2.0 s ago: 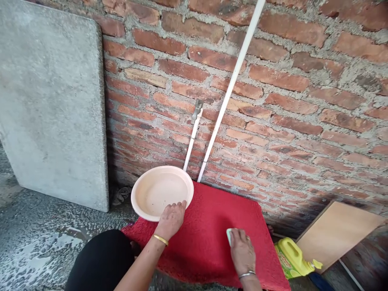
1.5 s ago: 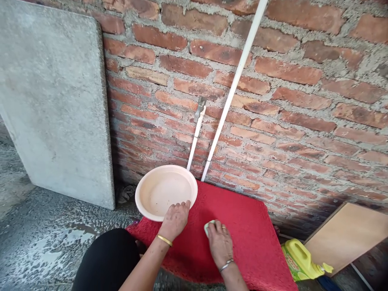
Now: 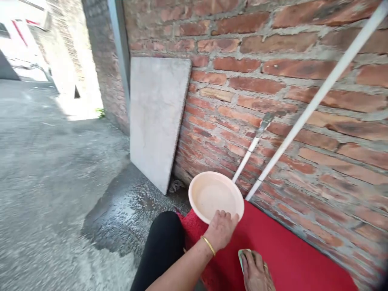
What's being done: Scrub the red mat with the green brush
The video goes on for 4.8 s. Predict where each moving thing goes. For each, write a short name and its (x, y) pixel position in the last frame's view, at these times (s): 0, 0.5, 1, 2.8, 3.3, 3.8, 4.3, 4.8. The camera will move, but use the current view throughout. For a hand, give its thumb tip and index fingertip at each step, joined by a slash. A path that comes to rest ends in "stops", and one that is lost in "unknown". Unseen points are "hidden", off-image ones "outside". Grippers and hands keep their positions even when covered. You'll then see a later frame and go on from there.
green scrub brush: (244, 260) (244, 276) (249, 272) hidden hidden (247, 264) (277, 283) outside
right hand: (243, 260)/(241, 253) (235, 234)/(228, 231) outside unknown

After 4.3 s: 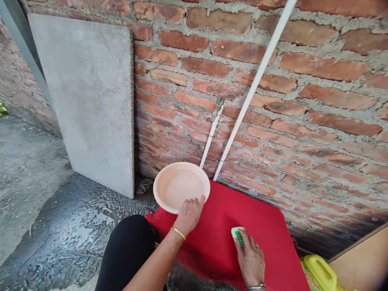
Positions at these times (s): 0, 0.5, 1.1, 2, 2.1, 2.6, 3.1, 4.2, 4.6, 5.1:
green scrub brush: (239, 238) (254, 241) (222, 232) (230, 228) (248, 234) (219, 232) (258, 243) (223, 234) (274, 250) (219, 223)
right hand: (238, 239)/(238, 231) (252, 241)/(253, 234) (219, 234)/(218, 225) (228, 229)/(228, 222) (247, 234)/(248, 227) (216, 234)/(215, 225) (255, 242)/(257, 236) (222, 236)/(220, 227) (272, 246)/(271, 239) (218, 228)/(216, 219)

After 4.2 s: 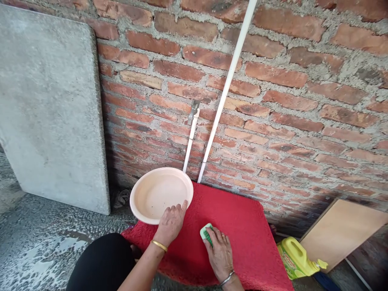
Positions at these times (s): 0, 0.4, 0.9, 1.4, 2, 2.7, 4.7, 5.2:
green scrub brush: (207, 235) (255, 240) (203, 225) (220, 226) (238, 222) (221, 216) (239, 232) (194, 222)
right hand: (207, 237)/(205, 228) (252, 237)/(252, 231) (203, 229)/(201, 221) (220, 229)/(219, 222) (237, 220)/(237, 215) (220, 218)/(221, 212) (236, 230)/(235, 224) (196, 225)/(194, 218)

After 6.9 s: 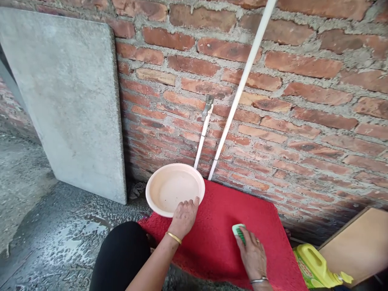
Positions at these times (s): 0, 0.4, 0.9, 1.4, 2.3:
green scrub brush: (239, 234) (224, 234) (226, 231) (191, 239) (209, 236)
right hand: (239, 236)/(238, 228) (222, 237)/(221, 228) (224, 234)/(224, 224) (193, 242)/(190, 232) (210, 241)/(208, 230)

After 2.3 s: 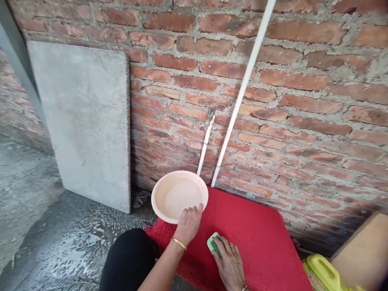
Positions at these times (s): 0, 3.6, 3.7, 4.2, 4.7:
green scrub brush: (215, 244) (237, 218) (244, 220) (226, 215) (277, 237)
right hand: (215, 249)/(213, 238) (240, 215)/(241, 209) (241, 215)/(242, 210) (226, 218)/(225, 212) (274, 233)/(274, 228)

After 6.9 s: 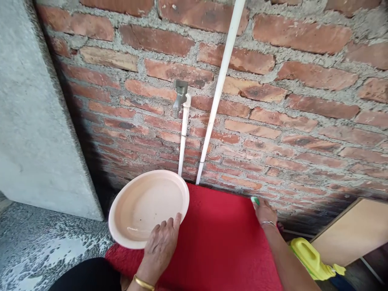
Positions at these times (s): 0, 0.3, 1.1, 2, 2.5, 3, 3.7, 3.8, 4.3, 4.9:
green scrub brush: (256, 202) (263, 212) (233, 219) (278, 247) (276, 244) (278, 244) (269, 240) (281, 243) (266, 240) (231, 237)
right hand: (255, 201)/(256, 198) (262, 210)/(263, 207) (232, 221)/(234, 213) (273, 246)/(284, 241) (272, 244)/(281, 237) (276, 242)/(282, 237) (267, 240)/(272, 233) (278, 241)/(288, 241) (264, 240)/(268, 231) (230, 242)/(235, 230)

